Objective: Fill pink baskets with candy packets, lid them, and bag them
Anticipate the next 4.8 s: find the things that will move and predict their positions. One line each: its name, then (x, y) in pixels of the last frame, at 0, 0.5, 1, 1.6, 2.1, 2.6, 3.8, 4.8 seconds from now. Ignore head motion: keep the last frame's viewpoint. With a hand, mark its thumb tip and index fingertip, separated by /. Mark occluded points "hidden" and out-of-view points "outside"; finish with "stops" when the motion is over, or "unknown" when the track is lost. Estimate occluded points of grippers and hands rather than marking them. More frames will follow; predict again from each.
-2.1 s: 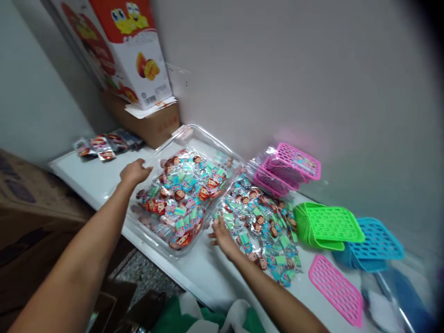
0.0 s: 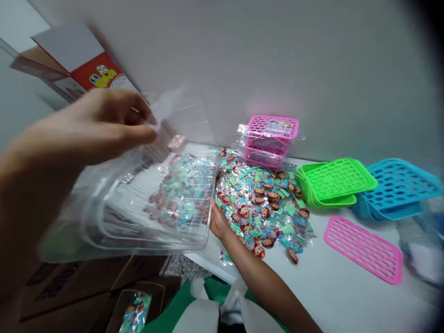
clear plastic tray: (118, 148) (65, 122) (113, 178) (117, 175) (119, 173) (123, 176) (143, 174) (143, 174)
heap of candy packets: (260, 205) (260, 205) (260, 205) (260, 205) (260, 205) (260, 205) (255, 192) (256, 200)
right hand: (214, 199)/(205, 198) (223, 204)/(221, 203) (219, 208)/(220, 207) (194, 211)/(197, 212) (215, 206)/(217, 208) (214, 210)/(217, 210) (284, 198)/(287, 193) unknown

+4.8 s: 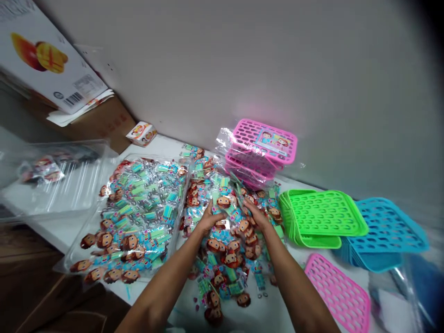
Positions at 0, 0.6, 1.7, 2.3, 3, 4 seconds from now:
heap of candy packets: (229, 231) (233, 240) (232, 243) (229, 217) stops
left hand: (226, 213)/(220, 196) (208, 200)/(209, 180) (196, 325)/(197, 276) (223, 235)/(222, 221) (233, 282)/(237, 272) (255, 328)/(265, 324)

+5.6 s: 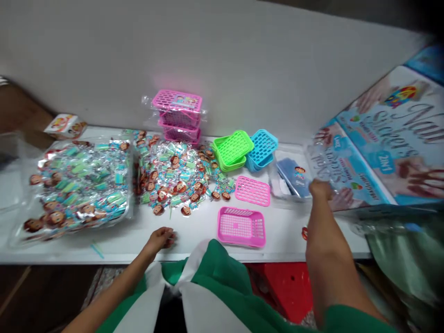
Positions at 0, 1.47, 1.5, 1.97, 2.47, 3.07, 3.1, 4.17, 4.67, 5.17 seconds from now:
bunch of cartoon candy packets: hidden (182, 219) (181, 220) (178, 218) (180, 215) (183, 211) (183, 210) (180, 210) (176, 214) (172, 217)
left hand: (177, 230)/(173, 232) (188, 208)/(189, 207) (186, 208)/(187, 208) (179, 202)/(187, 206) unknown
right hand: (310, 175)/(312, 175) (205, 193)/(203, 190) (211, 194)/(209, 187) (213, 190)/(207, 187) (203, 185)/(207, 176) (202, 194)/(203, 198) (198, 197)/(200, 202) (184, 203)/(187, 209) (187, 170)/(190, 163) (173, 200)/(176, 196)

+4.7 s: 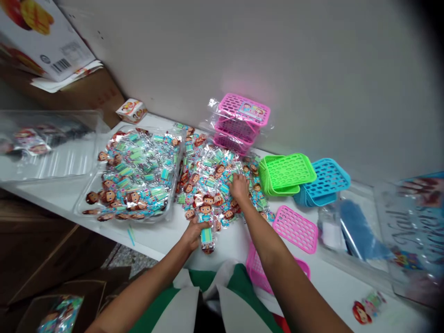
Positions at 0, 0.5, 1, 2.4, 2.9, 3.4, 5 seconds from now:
bunch of cartoon candy packets: (214, 233) (209, 236) (202, 243) (196, 240) (188, 241) (198, 245) (205, 255)
right hand: (230, 182)/(233, 175) (215, 217)/(217, 212) (210, 225)/(208, 221) (207, 221)/(204, 228) (211, 193)/(214, 189) (207, 242)/(195, 239) (215, 216)/(205, 213)

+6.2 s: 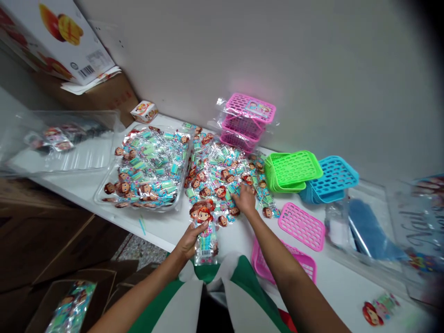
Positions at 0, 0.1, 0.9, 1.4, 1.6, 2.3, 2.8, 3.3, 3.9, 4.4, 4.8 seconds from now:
bunch of cartoon candy packets: (205, 232) (206, 234) (201, 237) (209, 244) (209, 242) (207, 243) (207, 245) (206, 245) (204, 238) (206, 239) (216, 238)
left hand: (209, 224)/(211, 219) (210, 225)/(212, 220) (205, 229)/(209, 222) (214, 240)/(218, 229) (214, 240)/(217, 230) (212, 238)/(216, 231) (211, 241)/(215, 236) (211, 244)/(215, 233) (209, 235)/(211, 226) (211, 234)/(214, 221) (219, 237)/(223, 218)
right hand: (234, 193)/(240, 186) (236, 192)/(240, 186) (220, 192)/(219, 199) (233, 214)/(237, 215) (225, 219)/(229, 221) (251, 203)/(251, 204) (252, 199)/(250, 197) (219, 220)/(222, 224) (239, 202)/(236, 200) (225, 221)/(224, 225) (233, 205)/(224, 200)

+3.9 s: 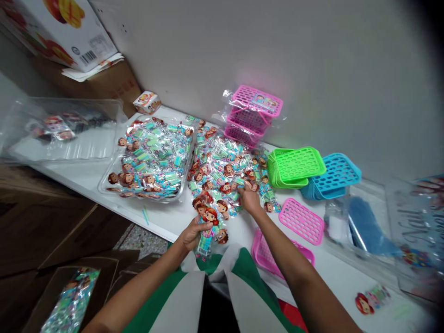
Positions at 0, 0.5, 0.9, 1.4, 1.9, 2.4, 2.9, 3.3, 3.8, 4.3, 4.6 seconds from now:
bunch of cartoon candy packets: (208, 228) (210, 229) (220, 228) (223, 230) (226, 247) (227, 248) (194, 231) (196, 233) (208, 230) (190, 236) (194, 236)
cartoon candy packet: hidden hidden hidden hidden hidden hidden (230, 214) (231, 209) (219, 216) hidden hidden
left hand: (213, 226)/(215, 217) (215, 225)/(218, 213) (224, 227)/(227, 209) (222, 218)/(229, 215) (223, 234)/(232, 231) (226, 241)/(235, 234) (197, 230)/(202, 225) (198, 230)/(202, 225) (209, 229)/(213, 223) (193, 237)/(198, 229) (198, 236)/(202, 230)
right hand: (241, 196)/(238, 194) (228, 213)/(227, 216) (238, 197)/(228, 192) (231, 216)/(228, 207) (235, 221)/(220, 219) (231, 225)/(229, 208) (236, 217)/(235, 213) (235, 211)/(232, 209) (221, 222)/(217, 218) (242, 200)/(241, 196) (237, 205)/(239, 202)

